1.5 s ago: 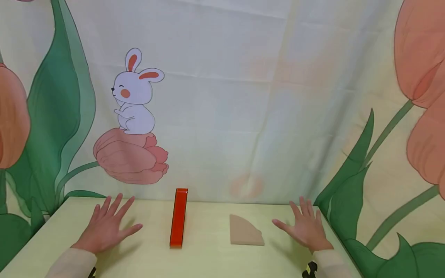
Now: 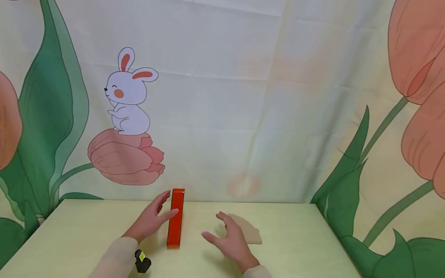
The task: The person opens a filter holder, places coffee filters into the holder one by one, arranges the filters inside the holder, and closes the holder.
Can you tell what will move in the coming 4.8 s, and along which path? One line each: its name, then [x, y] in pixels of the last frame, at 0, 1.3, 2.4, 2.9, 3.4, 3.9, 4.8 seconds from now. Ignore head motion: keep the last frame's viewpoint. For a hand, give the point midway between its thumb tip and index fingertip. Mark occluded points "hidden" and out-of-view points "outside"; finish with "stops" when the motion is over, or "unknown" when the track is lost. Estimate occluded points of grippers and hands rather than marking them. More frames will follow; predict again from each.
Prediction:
orange filter holder with hinged lid: [176, 219] [177, 217] [180, 217] [183, 222] [186, 233] [188, 247] [185, 256]
left hand: [175, 193] [184, 192] [183, 192] [182, 201] [181, 215] [182, 230] [179, 241]
right hand: [208, 213] [173, 213] [175, 214] [182, 219] [187, 225] [192, 237] [187, 245]

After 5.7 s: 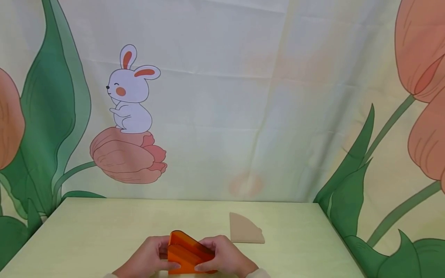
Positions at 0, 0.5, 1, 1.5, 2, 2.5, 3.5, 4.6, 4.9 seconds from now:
right hand: [191, 243] [179, 229] [170, 228] [188, 222] [216, 221] [234, 225] [239, 206] [237, 213] [237, 213]

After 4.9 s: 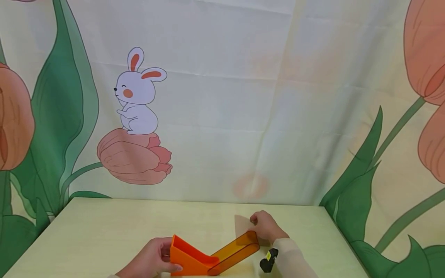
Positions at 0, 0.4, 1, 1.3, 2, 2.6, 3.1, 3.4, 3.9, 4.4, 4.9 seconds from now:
brown paper coffee filter: [245, 227] [243, 226] [242, 226] [242, 225] [242, 224] [242, 222] [248, 222] [247, 221] [240, 217] [222, 221] [207, 232]
right hand: [241, 215] [240, 216] [240, 216] [240, 215] [239, 215] [240, 217] [242, 211] [242, 209] [236, 206] [220, 210] [206, 219]

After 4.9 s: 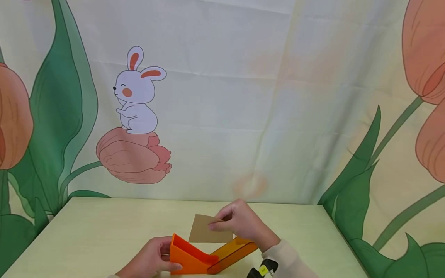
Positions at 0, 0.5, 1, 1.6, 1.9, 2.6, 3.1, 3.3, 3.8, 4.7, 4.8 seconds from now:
brown paper coffee filter: [208, 230] [199, 242] [195, 248] [192, 251] [192, 251] [192, 251] [193, 252] [193, 251] [193, 251] [197, 253] [197, 253]
right hand: [206, 218] [197, 228] [191, 235] [188, 242] [187, 245] [188, 245] [191, 240] [190, 239] [191, 241] [212, 213] [217, 208]

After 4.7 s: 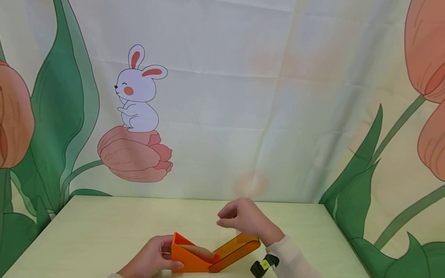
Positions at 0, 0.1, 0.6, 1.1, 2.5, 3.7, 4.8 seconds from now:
right hand: [213, 212] [218, 206] [237, 205] [242, 212] stops

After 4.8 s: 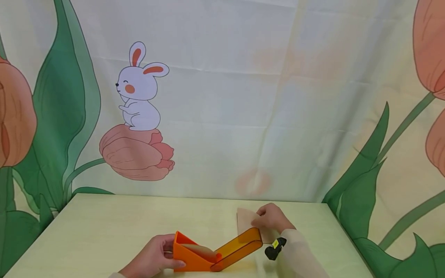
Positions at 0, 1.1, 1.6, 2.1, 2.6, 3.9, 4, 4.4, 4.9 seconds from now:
brown paper coffee filter: [249, 222] [247, 213] [235, 213] [219, 217] [207, 229] [197, 241] [196, 242] [195, 244] [195, 248]
right hand: [245, 213] [243, 203] [233, 202] [221, 206] [209, 215] [199, 231] [199, 232] [198, 236] [196, 242]

